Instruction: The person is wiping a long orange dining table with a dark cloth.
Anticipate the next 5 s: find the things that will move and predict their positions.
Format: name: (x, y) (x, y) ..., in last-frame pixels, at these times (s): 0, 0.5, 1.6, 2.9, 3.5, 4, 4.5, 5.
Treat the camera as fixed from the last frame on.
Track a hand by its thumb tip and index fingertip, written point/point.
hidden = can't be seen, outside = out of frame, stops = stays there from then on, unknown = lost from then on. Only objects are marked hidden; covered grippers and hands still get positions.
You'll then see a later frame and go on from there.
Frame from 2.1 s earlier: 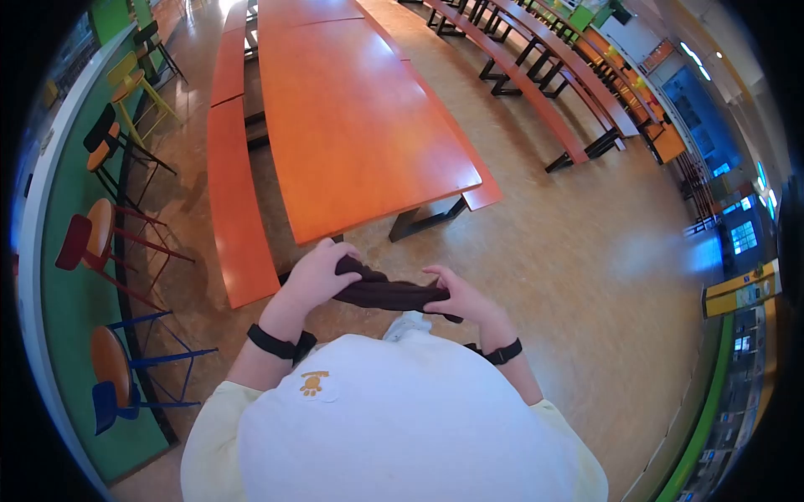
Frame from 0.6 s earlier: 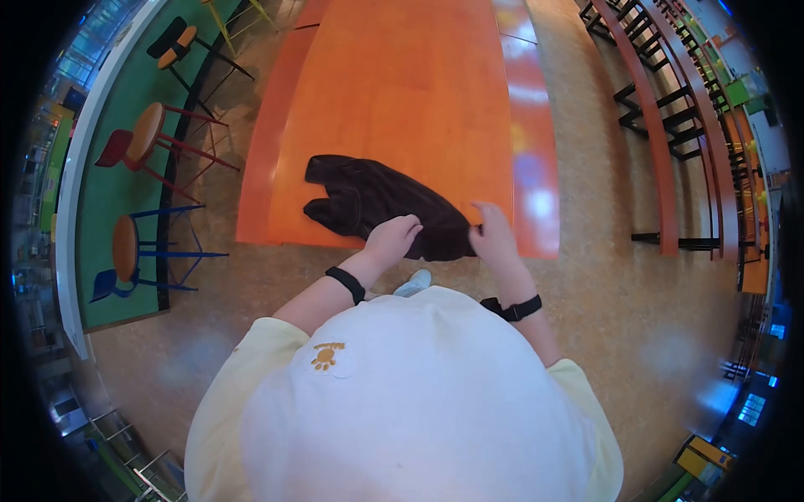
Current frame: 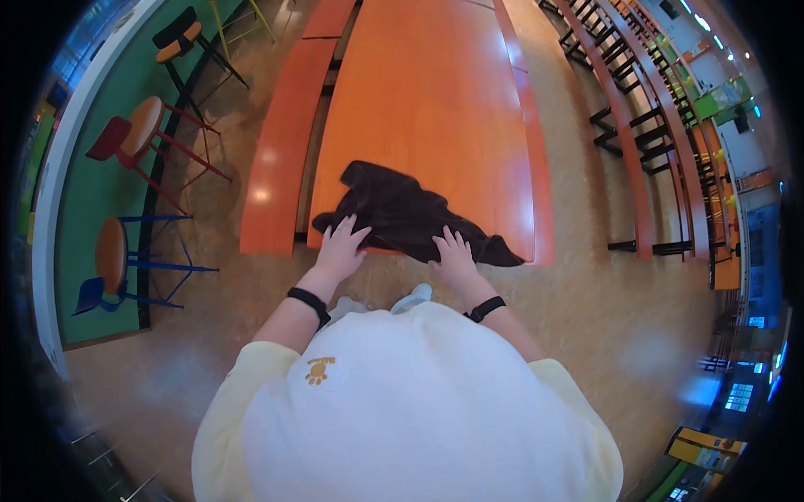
dark brown cloth: (402, 217) (399, 209) (403, 216) (385, 219) (375, 197) (386, 201) (408, 214) (479, 225)
left hand: (362, 247)/(362, 223) (94, 345)/(132, 377) (350, 479)/(359, 424) (362, 212)/(334, 183) (333, 246)/(342, 217) (321, 220)/(323, 211) (378, 230)/(365, 201) (474, 235)/(473, 208)
right hand: (432, 262)/(433, 233) (426, 250)/(440, 225) (444, 259)/(442, 233) (390, 225)/(389, 193) (402, 243)/(403, 212) (429, 242)/(428, 236) (436, 238)/(439, 211) (507, 233)/(519, 213)

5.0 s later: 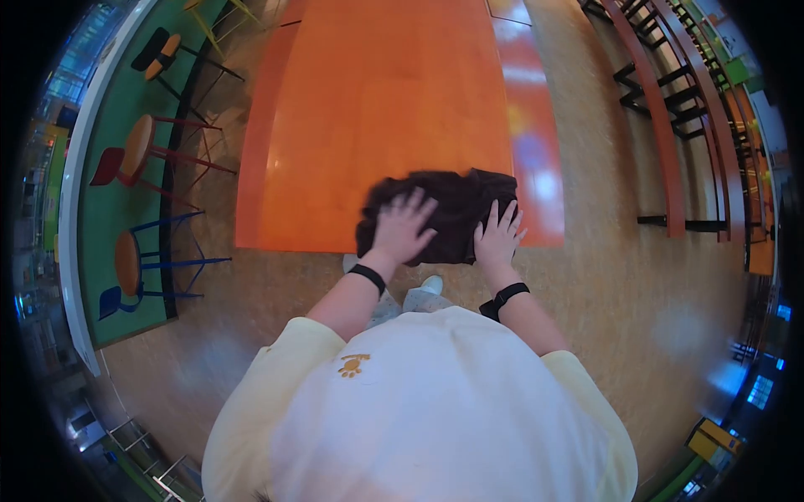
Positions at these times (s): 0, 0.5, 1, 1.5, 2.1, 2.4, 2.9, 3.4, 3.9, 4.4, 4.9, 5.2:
dark brown cloth: (442, 216) (353, 193) (341, 154) (348, 124) (391, 176) (470, 195) (460, 175) (453, 159) (467, 183) (449, 186) (417, 163) (408, 157)
left hand: (433, 229)/(431, 197) (305, 185)/(298, 163) (308, 127)/(304, 107) (317, 95)/(312, 80) (397, 204)/(394, 176) (474, 225)/(471, 196) (479, 189)/(471, 164) (473, 164)/(460, 141) (483, 207)/(464, 189) (456, 205)/(436, 187) (431, 181)/(406, 167) (424, 172)/(400, 161)
right hand: (480, 222)/(496, 198) (385, 185)/(394, 157) (377, 152)/(382, 125) (380, 113)/(384, 91) (411, 204)/(412, 176) (491, 221)/(492, 194) (489, 181)/(484, 154) (479, 156)/(468, 131) (481, 186)/(470, 160) (451, 183)/(436, 155) (403, 147)/(389, 124) (390, 139)/(377, 120)

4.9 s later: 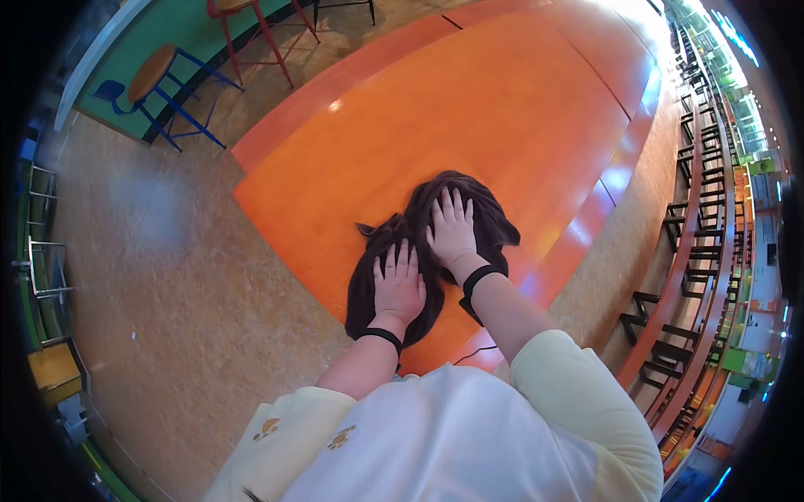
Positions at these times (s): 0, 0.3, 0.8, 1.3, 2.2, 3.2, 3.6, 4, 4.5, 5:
dark brown cloth: (423, 248) (421, 237) (421, 221) (423, 232) (528, 222) (425, 148) (430, 126) (482, 167) (531, 183) (586, 134)
left hand: (419, 274)/(411, 245) (421, 263)/(411, 235) (425, 248)/(411, 221) (427, 284)/(402, 270) (524, 244)/(510, 221) (449, 177)/(420, 167) (451, 167)/(427, 151) (522, 205)/(502, 190) (561, 215)/(548, 201) (603, 173)/(596, 159)
right hand: (426, 224)/(435, 194) (423, 206)/(430, 179) (419, 185)/(422, 159) (445, 235)/(429, 214) (538, 224)/(532, 199) (390, 113)/(378, 93) (431, 82)/(421, 63) (510, 180)/(492, 164) (563, 183)/(548, 167) (604, 146)/(597, 128)

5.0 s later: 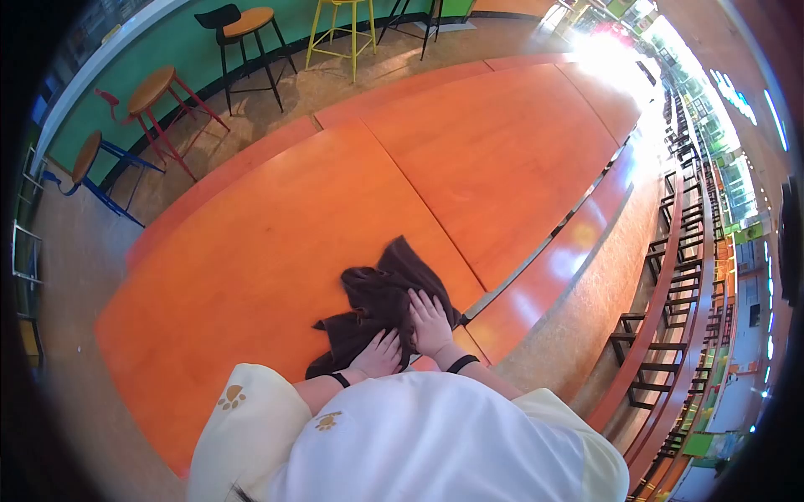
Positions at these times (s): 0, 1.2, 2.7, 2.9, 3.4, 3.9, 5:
dark brown cloth: (387, 309) (276, 310) (237, 254) (259, 310) (301, 290) (271, 215) (389, 253)
left hand: (398, 363)/(399, 341) (252, 325)/(233, 308) (223, 286)/(208, 275) (270, 345)/(254, 328) (319, 312)/(304, 290) (261, 215)/(249, 200) (413, 299)/(403, 278)
right hand: (412, 327)/(411, 300) (295, 289)/(286, 262) (242, 268)/(230, 248) (279, 331)/(259, 312) (323, 298)/(306, 272) (281, 211)/(270, 190) (414, 262)/(401, 244)

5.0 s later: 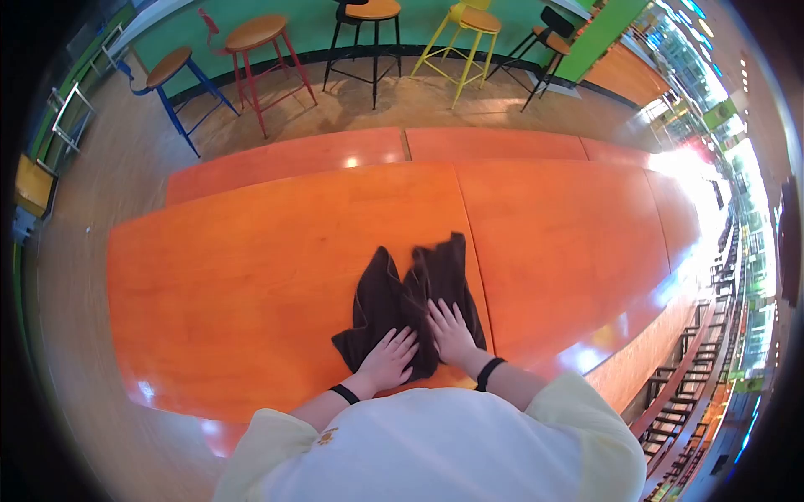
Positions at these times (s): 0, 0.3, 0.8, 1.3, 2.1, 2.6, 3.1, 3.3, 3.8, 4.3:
dark brown cloth: (412, 309) (415, 341) (420, 348) (436, 328) (429, 228) (431, 212) (498, 290) (498, 300) (498, 302) (519, 333)
left hand: (413, 362)/(414, 338) (401, 395)/(406, 371) (412, 385)/(418, 363) (436, 358)/(441, 337) (394, 221)/(381, 203) (436, 194)/(429, 176) (502, 325)/(504, 305) (505, 338)/(504, 321) (491, 321)/(481, 304) (510, 355)/(496, 344)
right hand: (431, 327)/(427, 304) (432, 375)/(428, 351) (448, 370)/(457, 346) (456, 341)/(460, 316) (454, 226)/(461, 199) (455, 214)/(460, 191) (516, 315)/(520, 293) (518, 318)/(518, 296) (517, 314)/(511, 292) unknown

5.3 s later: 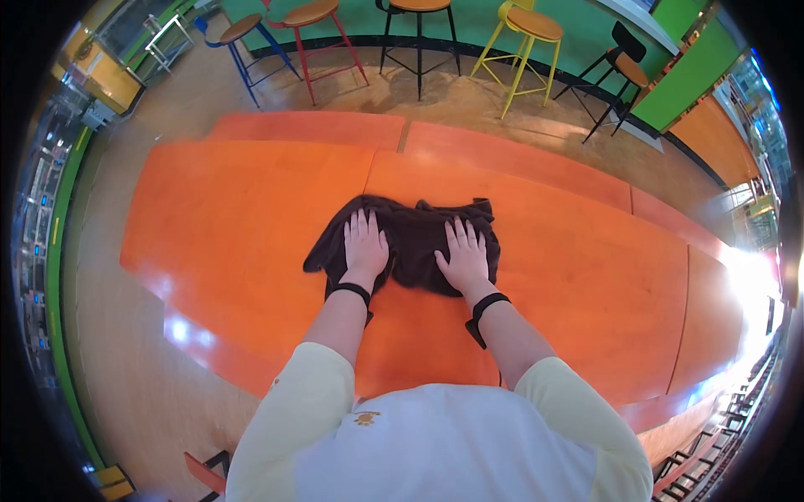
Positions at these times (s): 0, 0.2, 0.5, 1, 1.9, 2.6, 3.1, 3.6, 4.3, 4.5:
dark brown cloth: (408, 245) (413, 223) (420, 206) (458, 190) (430, 333) (523, 349) (460, 362) (445, 281) (447, 208) (448, 207)
left hand: (382, 229)/(368, 207) (390, 201)/(380, 180) (407, 172)/(398, 152) (435, 177)/(432, 157) (432, 368)/(436, 349) (540, 376)/(546, 354) (424, 377)/(421, 356) (437, 283)/(430, 260) (440, 210)/(431, 187) (437, 205)/(427, 184)
right hand: (437, 250)/(448, 219) (439, 232)/(454, 204) unknown

